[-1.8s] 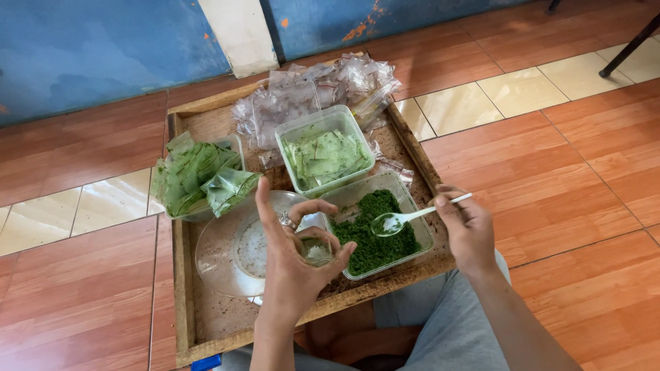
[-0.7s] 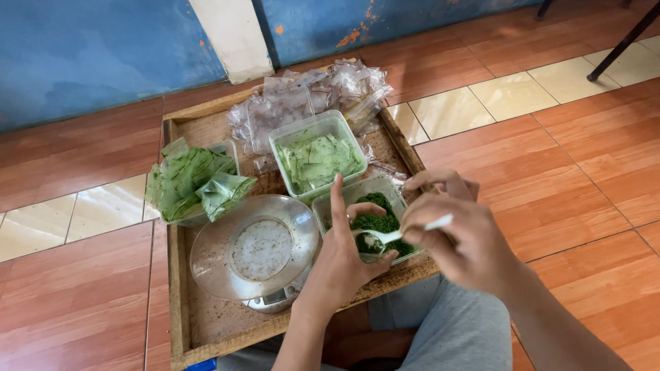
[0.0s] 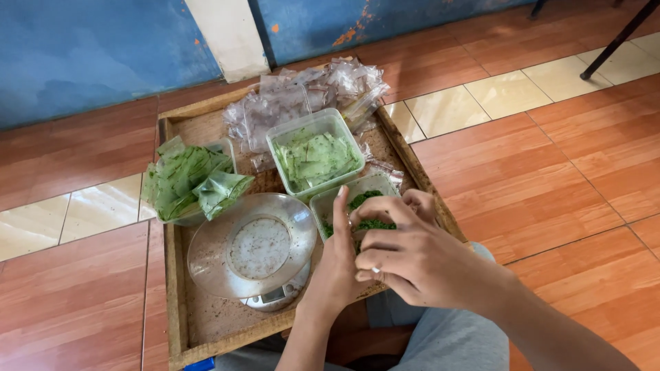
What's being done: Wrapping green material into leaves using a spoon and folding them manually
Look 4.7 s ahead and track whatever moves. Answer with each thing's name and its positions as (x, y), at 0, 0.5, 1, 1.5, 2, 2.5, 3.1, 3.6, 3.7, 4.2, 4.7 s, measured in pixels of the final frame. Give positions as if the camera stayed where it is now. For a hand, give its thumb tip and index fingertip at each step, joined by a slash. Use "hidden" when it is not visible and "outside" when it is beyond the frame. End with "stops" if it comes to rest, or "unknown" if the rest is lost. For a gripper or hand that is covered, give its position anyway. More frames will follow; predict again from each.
white plastic spoon: (374, 269) (365, 258) (385, 263) (420, 225) (368, 256) stops
small green-stained plastic pouch: (360, 247) (357, 250) (354, 250) (327, 251) (261, 235) (248, 243) (240, 285) (240, 285) (240, 285) (236, 275) (191, 173)
left hand: (383, 263)/(342, 193) (388, 255)/(335, 210) (384, 242)/(339, 198) (339, 232)/(286, 174) (288, 230)/(259, 180) (278, 236)/(241, 195) (163, 291)/(122, 280) (169, 288)/(171, 290) (168, 289)/(172, 292) (154, 294)/(165, 287) (157, 293)/(160, 287)
right hand: (363, 265)/(371, 274) (367, 270)/(371, 276) (385, 276)/(392, 274) (428, 236)/(427, 237) (367, 282)/(364, 270) (377, 286)/(381, 260) (359, 294)/(366, 278) (258, 315)/(269, 299) (253, 325)/(260, 304) (243, 296)/(236, 291) (189, 164)/(186, 159)

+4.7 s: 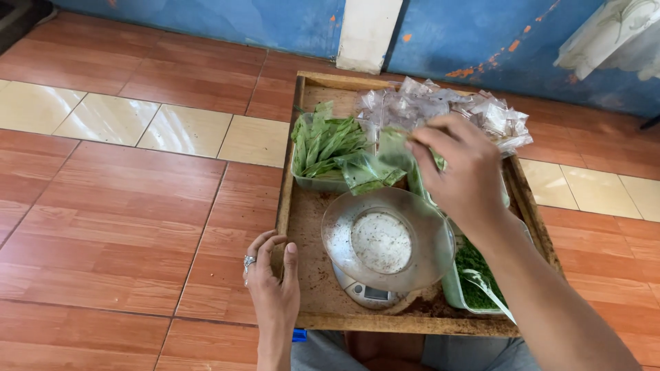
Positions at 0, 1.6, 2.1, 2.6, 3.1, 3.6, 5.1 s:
small green-stained plastic pouch: hidden hidden hidden (576, 276) outside outside (490, 369)
left hand: (290, 245)/(287, 239) (291, 247)/(273, 232) (282, 240)/(256, 234) unknown
right hand: (409, 141)/(413, 135) (460, 183)/(461, 147) (466, 179)/(466, 153) (600, 285)/(608, 237) outside/(557, 326) outside/(602, 351) (555, 370)/(570, 346)

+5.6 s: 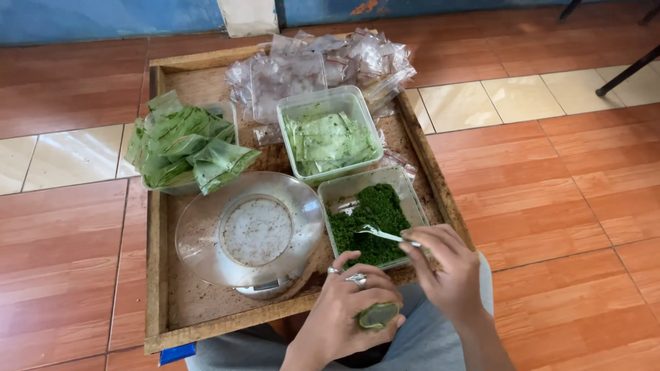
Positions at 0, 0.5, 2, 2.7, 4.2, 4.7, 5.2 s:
white plastic spoon: (392, 237) (408, 190) (368, 181) (366, 211) (404, 223) (406, 222) (392, 244)
small green-stained plastic pouch: (378, 315) (373, 304) stops
left hand: (407, 317)/(401, 307) (399, 304)/(396, 293) (399, 303)/(400, 288) (401, 303)/(400, 289) (403, 317)/(399, 295) (401, 310)/(391, 304) (401, 308)/(389, 306)
right hand: (405, 248)/(405, 239) (409, 192)/(416, 194) (372, 179)/(379, 178) (357, 204)/(364, 205) (417, 228)/(416, 230) (420, 221)/(423, 217) (407, 244)/(406, 244)

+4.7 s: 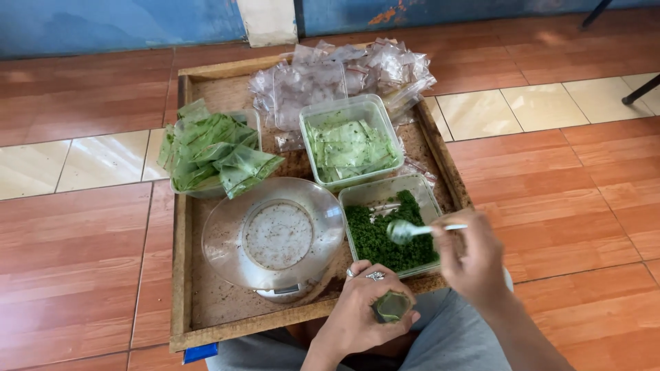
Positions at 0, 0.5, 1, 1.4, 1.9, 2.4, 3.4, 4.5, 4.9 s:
white plastic spoon: (424, 229) (410, 251) (416, 248) (432, 237) (444, 231) (456, 226) (440, 269) (429, 236) (443, 225)
small green-stained plastic pouch: (391, 307) (391, 307) (391, 303) (394, 300) (400, 286) (406, 272) (405, 276) (388, 277) (390, 278)
left hand: (419, 317)/(409, 310) (419, 314)/(407, 311) (423, 308)/(408, 312) (424, 306)/(411, 303) (429, 288)/(413, 291) (430, 272)/(414, 280) (430, 281)/(411, 278) (418, 278)/(405, 275) (418, 278)/(404, 278)
right hand: (439, 228)/(441, 224) (425, 251)/(424, 251) (428, 245)/(431, 244) (458, 225)/(461, 234) (477, 219)/(479, 225) (488, 205)/(490, 209) (452, 276)/(449, 277) (441, 224)/(440, 224) (470, 208)/(473, 217)

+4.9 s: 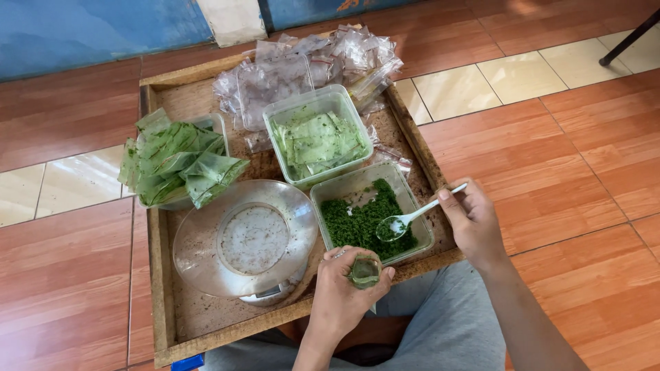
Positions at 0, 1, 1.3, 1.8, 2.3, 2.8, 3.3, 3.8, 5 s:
white plastic spoon: (418, 212) (382, 265) (385, 266) (428, 235) (398, 219) (402, 211) (429, 202) (425, 198) (409, 205)
small green-stained plastic pouch: (364, 273) (372, 272) (375, 271) (374, 273) (363, 272) (361, 271) (374, 264) (374, 269) (370, 273)
right hand: (442, 192)/(446, 200) (377, 270)/(388, 269) (387, 269)/(394, 268) (449, 229)/(450, 224) (407, 207)/(410, 204) (421, 197)/(420, 198) (457, 178)/(450, 175) (453, 181)/(449, 183) (436, 187)/(429, 191)

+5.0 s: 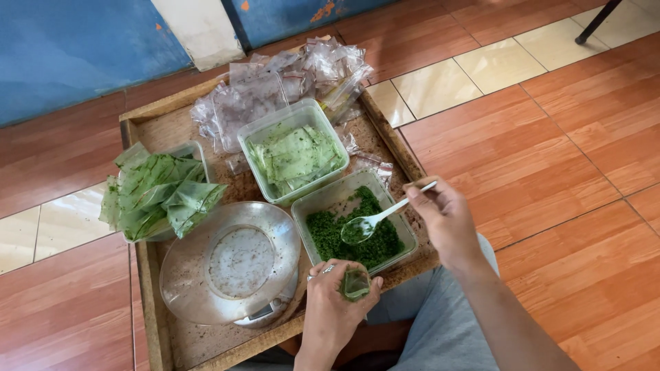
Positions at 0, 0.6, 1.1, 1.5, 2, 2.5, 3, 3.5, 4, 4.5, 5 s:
white plastic spoon: (387, 212) (357, 286) (363, 282) (395, 249) (369, 221) (381, 214) (381, 219) (406, 228) (367, 289) (351, 302) (358, 301)
right hand: (410, 192)/(405, 195) (366, 288)/(373, 290) (371, 281)/(375, 280) (411, 240)/(407, 232) (381, 213)/(382, 211) (392, 203)/(395, 200) (402, 201)/(405, 205) (432, 207)/(430, 205) (371, 289)/(375, 289) (357, 301)/(362, 302) (362, 302)/(364, 299)

